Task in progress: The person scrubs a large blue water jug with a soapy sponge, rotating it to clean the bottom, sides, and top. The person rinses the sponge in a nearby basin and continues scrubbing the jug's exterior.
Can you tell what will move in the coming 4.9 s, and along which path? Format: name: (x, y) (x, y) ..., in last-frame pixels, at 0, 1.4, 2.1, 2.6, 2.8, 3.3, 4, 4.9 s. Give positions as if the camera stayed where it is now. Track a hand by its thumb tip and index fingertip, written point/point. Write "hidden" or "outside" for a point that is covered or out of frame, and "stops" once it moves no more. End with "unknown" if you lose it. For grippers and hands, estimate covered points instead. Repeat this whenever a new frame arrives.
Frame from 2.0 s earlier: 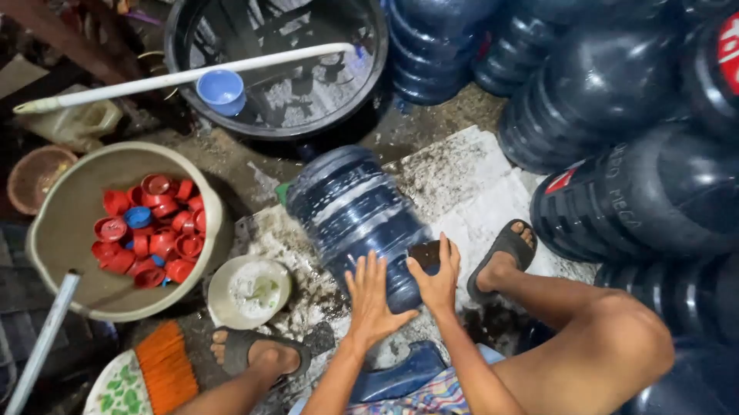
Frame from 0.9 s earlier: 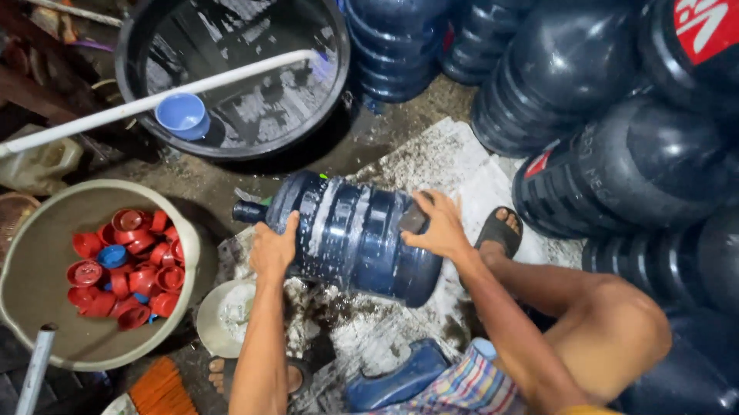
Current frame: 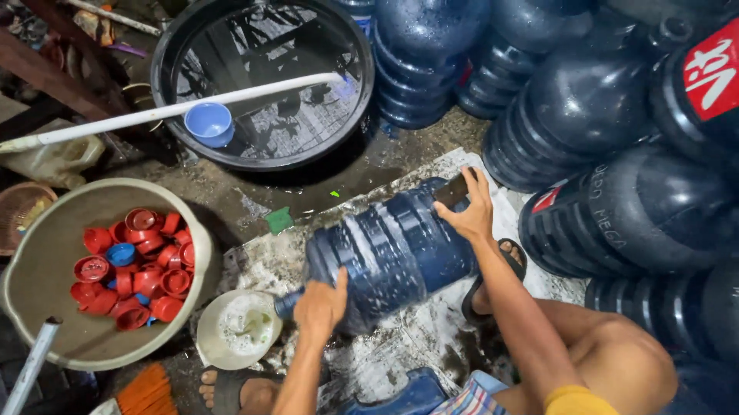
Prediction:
large blue water jug: (387, 254) (365, 282) (368, 266) (372, 261) (369, 261) (370, 256) (380, 213) (401, 259)
dark scrub brush with white bristles: (454, 190) (345, 255) (275, 233) (290, 240) (281, 249) (282, 245) (269, 223) (252, 315)
left hand: (349, 273)/(328, 299) (343, 268)/(334, 246) (281, 224)/(274, 225) (292, 225)/(301, 239) (296, 245)/(301, 245) (300, 233)/(300, 242) (297, 222)/(282, 210) (254, 323)/(239, 320)
right hand: (435, 207)/(463, 167) (345, 299)/(348, 242) (365, 234)/(395, 219) (399, 217)/(391, 223) (407, 220)/(402, 226) (423, 216)/(420, 229) (457, 178)/(468, 149) (454, 222)/(459, 173)

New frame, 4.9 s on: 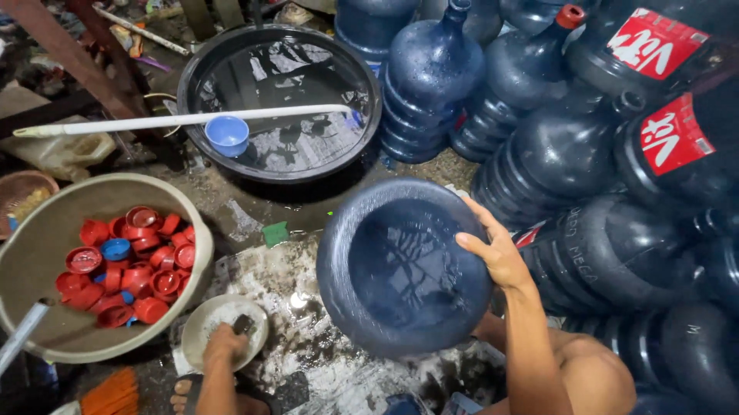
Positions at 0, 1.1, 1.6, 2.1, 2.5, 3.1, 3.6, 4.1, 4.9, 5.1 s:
large blue water jug: (406, 267) (399, 207) (398, 202) (397, 204) (399, 197) (398, 201) (386, 206) (387, 206) (397, 221) (401, 219)
dark scrub brush with white bristles: (241, 326) (345, 196) (360, 248) (308, 196) (322, 186) (343, 188) (391, 244) (351, 215) (380, 268) (349, 218)
left hand: (244, 335)/(228, 331) (362, 200)/(337, 162) (383, 245)/(332, 216) (306, 187)/(277, 173) (337, 188)/(308, 157) (354, 199)/(341, 154) (409, 266)/(425, 225) (355, 228)/(364, 187) (389, 283)/(409, 232) (355, 247)/(358, 185)
right hand: (457, 236)/(461, 196) (447, 200)/(477, 180) (445, 198)/(481, 175) (441, 202)/(480, 173) (446, 197)/(482, 170) (442, 203)/(479, 174) (442, 194)/(462, 167) (444, 189)/(461, 165) (452, 197)/(456, 166) (454, 187)/(458, 158)

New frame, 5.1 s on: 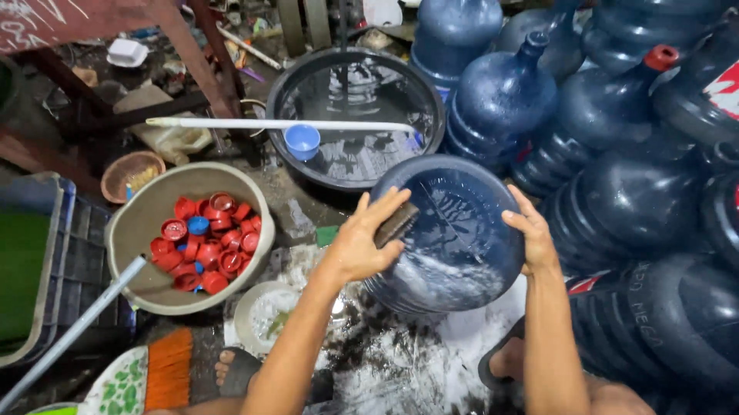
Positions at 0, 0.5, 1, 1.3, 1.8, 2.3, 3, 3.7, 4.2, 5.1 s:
large blue water jug: (446, 236) (442, 222) (436, 233) (435, 232) (437, 218) (439, 220) (428, 214) (440, 233) (416, 242) (415, 260)
dark scrub brush with white bristles: (395, 224) (434, 267) (392, 197) (395, 200) (374, 240) (405, 279) (389, 261) (383, 222) (424, 241) (420, 210)
left hand: (396, 252)/(408, 195) (444, 284)/(448, 233) (392, 213)/(396, 168) (400, 217)/(412, 176) (400, 244)/(359, 215) (430, 277)/(376, 250) (405, 258)/(354, 244) (393, 230)/(374, 191) (432, 268)/(453, 232) (433, 235)/(452, 198)
right hand: (504, 213)/(512, 185) (482, 232)/(523, 224) (473, 230)/(517, 213) (481, 227)/(517, 213) (482, 222)/(524, 207) (482, 225)/(525, 211) (463, 223)/(513, 210) (495, 234)/(521, 204) (474, 231)/(495, 203) (475, 231)/(482, 202)

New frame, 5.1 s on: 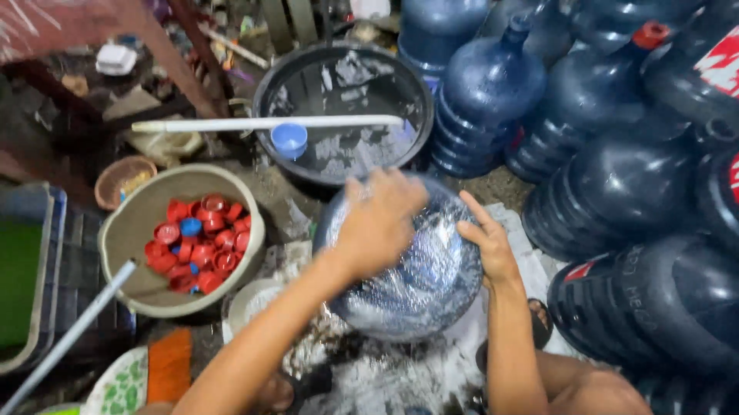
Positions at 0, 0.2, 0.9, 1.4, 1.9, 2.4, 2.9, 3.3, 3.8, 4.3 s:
large blue water jug: (400, 258) (395, 254) (400, 263) (401, 264) (401, 262) (406, 250) (422, 245) (426, 235) (425, 227) (418, 222)
dark scrub brush with white bristles: (398, 208) (397, 203) hidden hidden hidden (370, 185) (356, 186) (351, 242) (369, 282) (336, 252)
left hand: (411, 232)/(428, 195) (400, 221)/(407, 172) (489, 250)/(507, 217) (429, 177)/(428, 143) (438, 242)/(469, 211) (379, 202)/(387, 164) (378, 203)/(362, 154) (375, 247)/(335, 205) (396, 279)/(340, 261) (357, 250)/(306, 230)
right hand: (457, 226)/(463, 197) (454, 222)/(460, 192) (448, 294)/(492, 264) (452, 284)/(489, 260) (455, 278)/(489, 249) (462, 258)/(493, 232) (480, 245)/(501, 210) (483, 232)/(504, 202) (482, 234)/(505, 207) (470, 236)/(502, 208)

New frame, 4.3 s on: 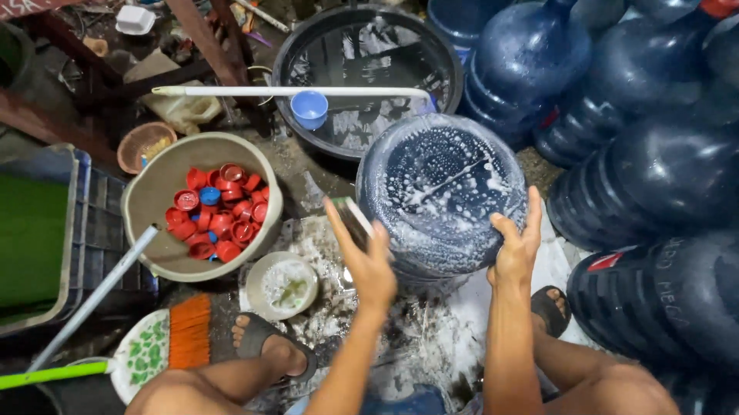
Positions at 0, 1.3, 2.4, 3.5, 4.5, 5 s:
large blue water jug: (441, 198) (450, 205) (437, 228) (457, 211) (448, 224) (434, 232)
dark scrub brush with white bristles: (354, 224) (436, 254) (377, 182) (435, 274) (385, 254) (401, 139)
left hand: (377, 223)/(325, 200) (441, 278)/(445, 249) (387, 201)/(388, 172) (436, 292)/(437, 264) (402, 267)/(377, 228) (412, 163)/(411, 123)
right hand: (496, 216)/(534, 188) (511, 215)/(541, 187) (504, 221)/(518, 191) (508, 239)/(548, 226) (509, 219)/(524, 185) (503, 217)/(516, 189)

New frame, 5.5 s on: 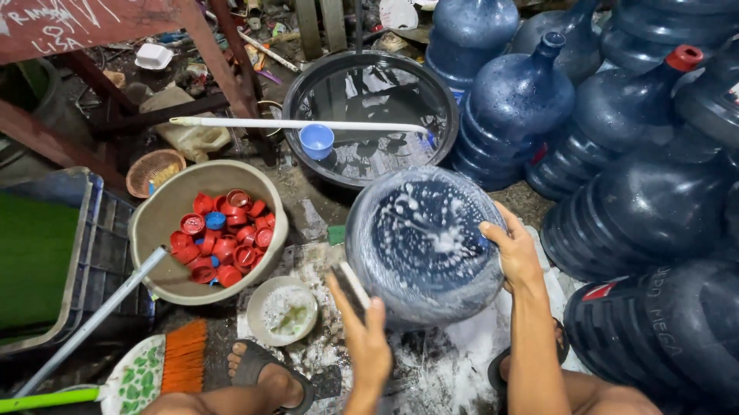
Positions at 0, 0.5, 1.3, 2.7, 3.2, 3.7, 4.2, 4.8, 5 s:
large blue water jug: (427, 247) (430, 239) (421, 232) (435, 253) (424, 251) (412, 243) (413, 248) (403, 243) (403, 241)
dark scrub brush with white bristles: (352, 292) (341, 222) (389, 299) (356, 214) (393, 206) (358, 220) (321, 235) (323, 194) (329, 267)
left hand: (376, 299)/(328, 275) (340, 226)/(325, 204) (416, 309)/(363, 292) (392, 238)/(352, 190) (402, 229)/(401, 189) (390, 196)/(397, 167) (329, 246)/(306, 216) (332, 213)/(324, 178) (348, 277)/(317, 241)
right hand: (483, 223)/(493, 204) (489, 224)/(505, 206) (479, 227)/(500, 207) (477, 255)/(518, 235) (480, 241)/(500, 222) (466, 222)/(483, 197) (452, 240)/(477, 209) (448, 231)/(472, 209) (452, 224)/(475, 203)

